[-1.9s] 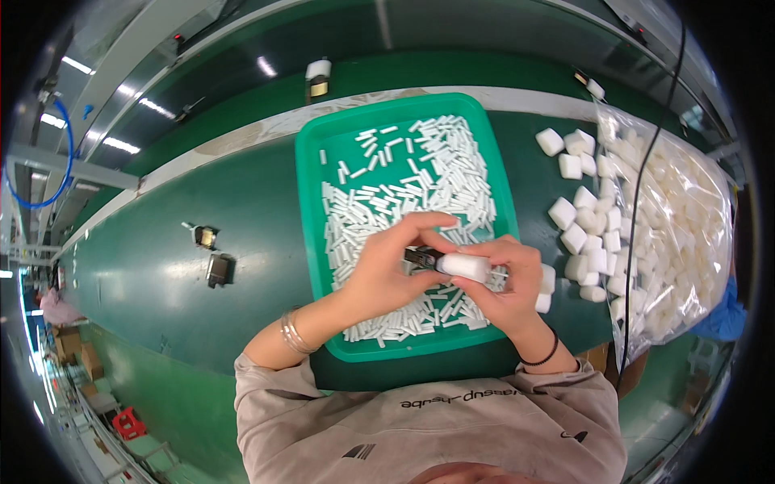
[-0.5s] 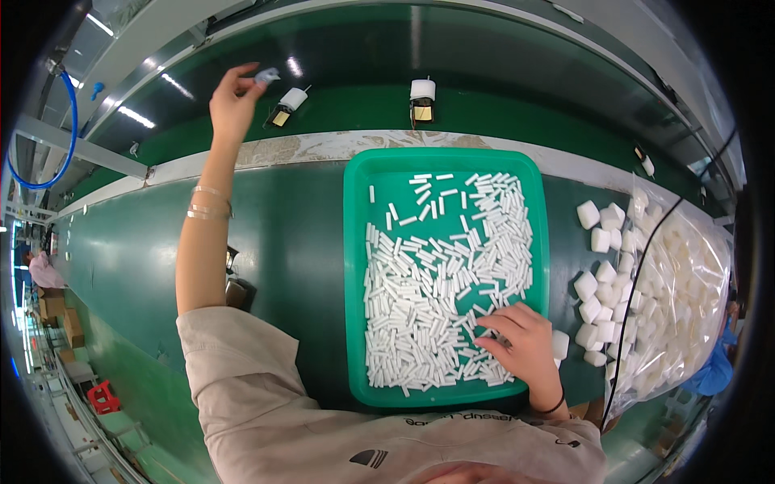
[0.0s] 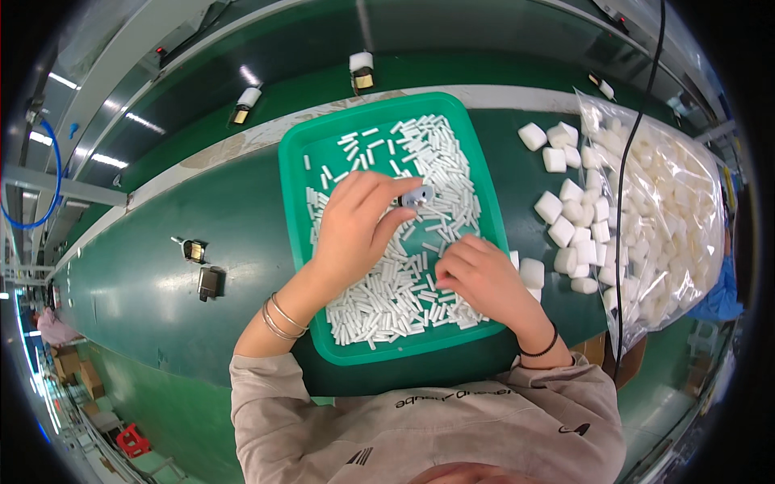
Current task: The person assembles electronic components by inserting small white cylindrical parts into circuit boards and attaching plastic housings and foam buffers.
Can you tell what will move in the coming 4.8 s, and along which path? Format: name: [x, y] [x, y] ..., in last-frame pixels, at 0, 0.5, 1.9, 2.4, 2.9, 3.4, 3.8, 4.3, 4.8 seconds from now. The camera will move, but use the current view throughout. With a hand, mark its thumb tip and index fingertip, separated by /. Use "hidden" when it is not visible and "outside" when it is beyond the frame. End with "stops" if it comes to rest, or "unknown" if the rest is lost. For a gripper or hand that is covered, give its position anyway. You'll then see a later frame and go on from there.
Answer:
black and gold circuit module: [409, 197] [399, 200] [414, 263] [405, 244] [396, 236] [400, 245] [402, 257] [408, 266] [220, 130]
white foam block: hidden hidden hidden hidden [525, 220] [455, 253] [450, 266] [443, 266] [228, 110]
small white cylinder: hidden [460, 252] [443, 269] [447, 247] [448, 232] hidden hidden hidden hidden
left hand: [406, 213]/[413, 185] [407, 227]/[414, 204] [433, 292]/[427, 252] [423, 263]/[414, 229] [419, 248]/[410, 217] [418, 266]/[414, 234] [423, 282]/[420, 244] [426, 277]/[435, 254] [220, 113]/[214, 114]
right hand: [444, 282]/[449, 275] [461, 264]/[460, 250] [455, 276]/[459, 264] [493, 232]/[504, 208] [510, 229]/[525, 207] [459, 261]/[461, 222] [439, 288]/[452, 258] [440, 280]/[471, 225] [436, 280]/[435, 247]

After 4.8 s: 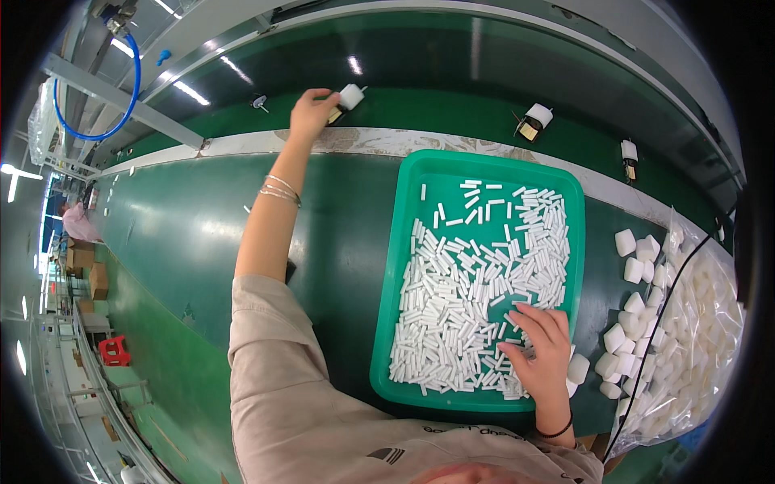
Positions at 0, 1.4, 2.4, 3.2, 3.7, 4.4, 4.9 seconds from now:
black and gold circuit module: [335, 113] [536, 155] stops
white foam block: [350, 96] [544, 136] stops
black and gold circuit module: [259, 103] [524, 289] [524, 339] [530, 312] [529, 316] [518, 327] [518, 343]
white foam block: hidden hidden hidden [602, 343] [601, 346] [537, 334] [532, 343]
small white cylinder: hidden [551, 326] [525, 340] [531, 309] [533, 311] hidden hidden
left hand: [339, 94]/[330, 92] [513, 305]/[514, 254] [513, 354]/[521, 289] [508, 315]/[511, 279] [511, 319]/[515, 285] [506, 341]/[516, 305] [507, 355]/[523, 327]
right hand: [505, 347]/[517, 319] [547, 330]/[551, 320] [530, 349]/[537, 344] [604, 342]/[618, 338] [597, 360]/[614, 348] [529, 347]/[545, 324] [528, 358]/[550, 345]

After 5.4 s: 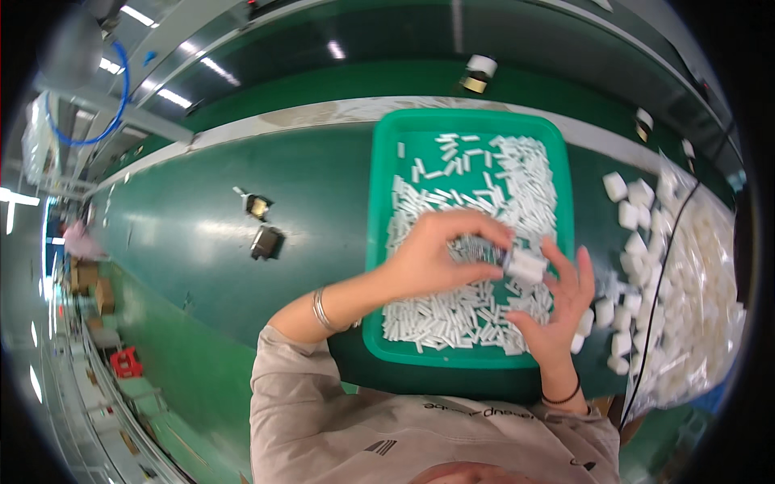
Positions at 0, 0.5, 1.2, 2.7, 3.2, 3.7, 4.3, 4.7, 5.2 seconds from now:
black and gold circuit module: [481, 252] [269, 89] [390, 105] stops
white foam block: [526, 266] [292, 85] [370, 75] stops
black and gold circuit module: [257, 206] [257, 206] [288, 179] [509, 307] [475, 306] hidden hidden hidden hidden
thin tube with wires: hidden hidden [295, 146] [555, 311] [635, 358] [632, 280] [598, 309] [593, 313] [600, 285]
grey oval silicone cap: hidden hidden [289, 168] [518, 305] [479, 278] hidden hidden hidden hidden
left hand: [493, 277]/[505, 246] [273, 86]/[235, 88] [288, 175]/[279, 168] [513, 313]/[530, 289] [484, 292]/[484, 263] [299, 155]/[294, 150] [513, 19]/[501, 2] [516, 11]/[513, 2] [324, 128]/[326, 126]
right hand: [507, 308]/[567, 252] [508, 297]/[515, 271] [516, 296]/[519, 282] [529, 307]/[544, 298] [631, 357]/[636, 345] [632, 278]/[631, 268] [598, 302]/[604, 295] [594, 303]/[597, 297] [597, 282]/[601, 277]

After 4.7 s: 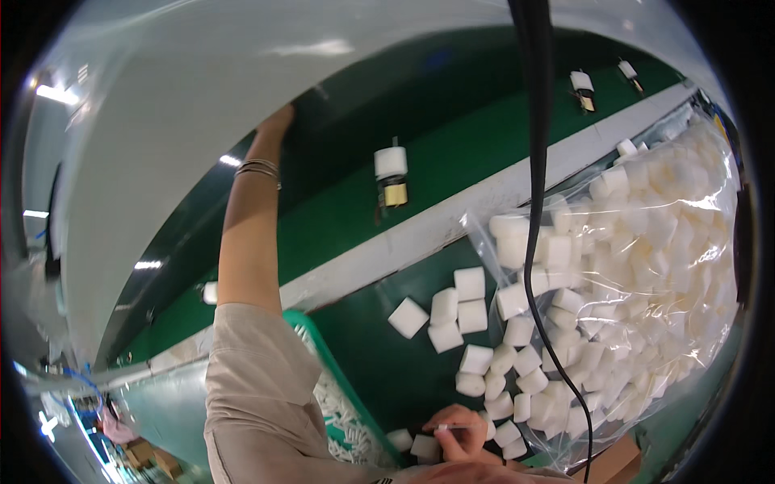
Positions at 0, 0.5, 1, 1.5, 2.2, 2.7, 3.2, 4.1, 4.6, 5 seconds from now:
black and gold circuit module: hidden hidden [215, 379] [229, 402] [348, 469] [345, 465] [340, 459] stops
thin tube with wires: [451, 427] [448, 396] hidden hidden [395, 393] stops
grey oval silicone cap: hidden hidden [212, 375] [228, 398] [307, 483] [313, 476] [325, 476] [314, 474] [312, 469] [329, 477]
left hand: [290, 93]/[285, 83] [204, 359]/[205, 355] [224, 374]/[203, 373] [227, 406]/[230, 393] [305, 480]/[299, 476] [311, 474]/[308, 471] [330, 477]/[315, 470] [324, 476]/[310, 472] [313, 468]/[302, 461] [332, 475]/[317, 471]
right hand: [436, 428]/[434, 426] [439, 407]/[441, 402] [435, 356]/[448, 350] [360, 421]/[351, 412] [336, 459]/[316, 451] [345, 455]/[319, 452] [353, 455]/[325, 449] [353, 458]/[326, 450] [359, 454]/[330, 445] [350, 454]/[328, 447]

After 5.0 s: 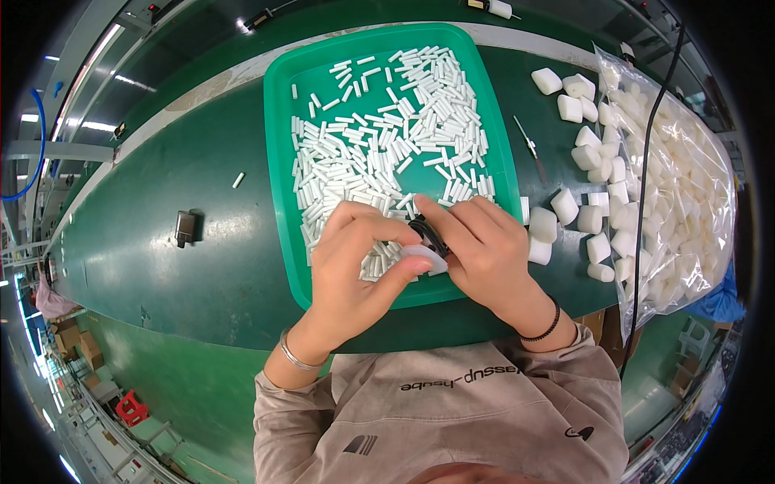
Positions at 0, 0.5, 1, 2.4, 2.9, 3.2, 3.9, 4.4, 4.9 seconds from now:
black and gold circuit module: [427, 236] [429, 241] [421, 232] [436, 240] [434, 247] [434, 239] [436, 239] stops
grey oval silicone cap: [425, 258] [423, 253] [420, 261] [435, 268] [433, 253] [433, 248] [434, 244] [444, 251] [439, 248]
left hand: [426, 259]/[412, 238] [428, 256]/[407, 230] [425, 266]/[406, 237] [429, 279]/[419, 244] [421, 263]/[405, 231] [416, 255]/[402, 239] [420, 244]/[414, 230] [433, 253]/[424, 244] [437, 265]/[426, 242]
right hand: [442, 234]/[427, 202] [444, 235]/[425, 204] [435, 258]/[432, 208] [438, 271]/[453, 248] [436, 274]/[457, 242] [434, 264]/[458, 239] [438, 253]/[457, 235] [454, 252]/[462, 244] [444, 257]/[458, 240]

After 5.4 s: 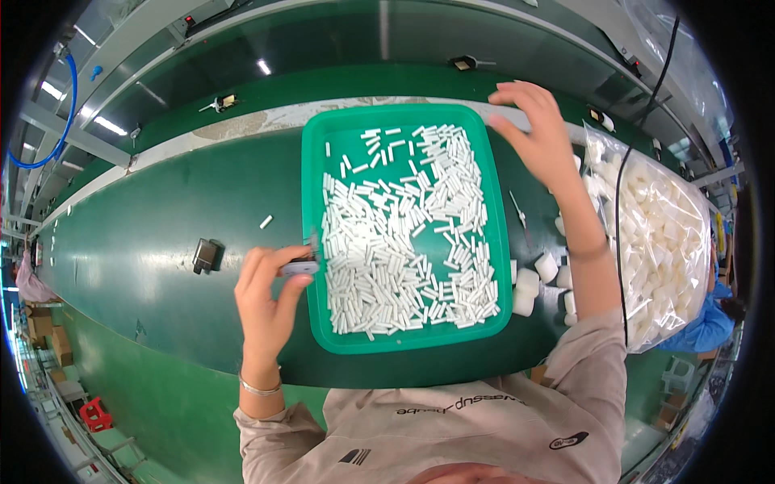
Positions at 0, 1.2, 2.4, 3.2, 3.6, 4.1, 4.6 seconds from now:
black and gold circuit module: [299, 263] [269, 253] stops
grey oval silicone cap: [299, 269] [270, 265] stops
black and gold circuit module: [464, 63] [393, 238] [369, 268] [376, 280] [381, 273] [385, 297] [371, 274]
small white cylinder: hidden hidden hidden [446, 279] [438, 279] [432, 305] [429, 274]
left hand: [315, 276]/[306, 257] [360, 219]/[407, 219] [403, 281]/[384, 241] [412, 289]/[411, 258] [407, 302]/[400, 257] [422, 322]/[409, 266] [410, 298]/[395, 260]
right hand: [496, 123]/[499, 100] [435, 245]/[409, 220] [471, 255]/[478, 247] [453, 284]/[456, 276] [450, 285]/[455, 276] [443, 307]/[445, 298] [538, 266]/[547, 251]

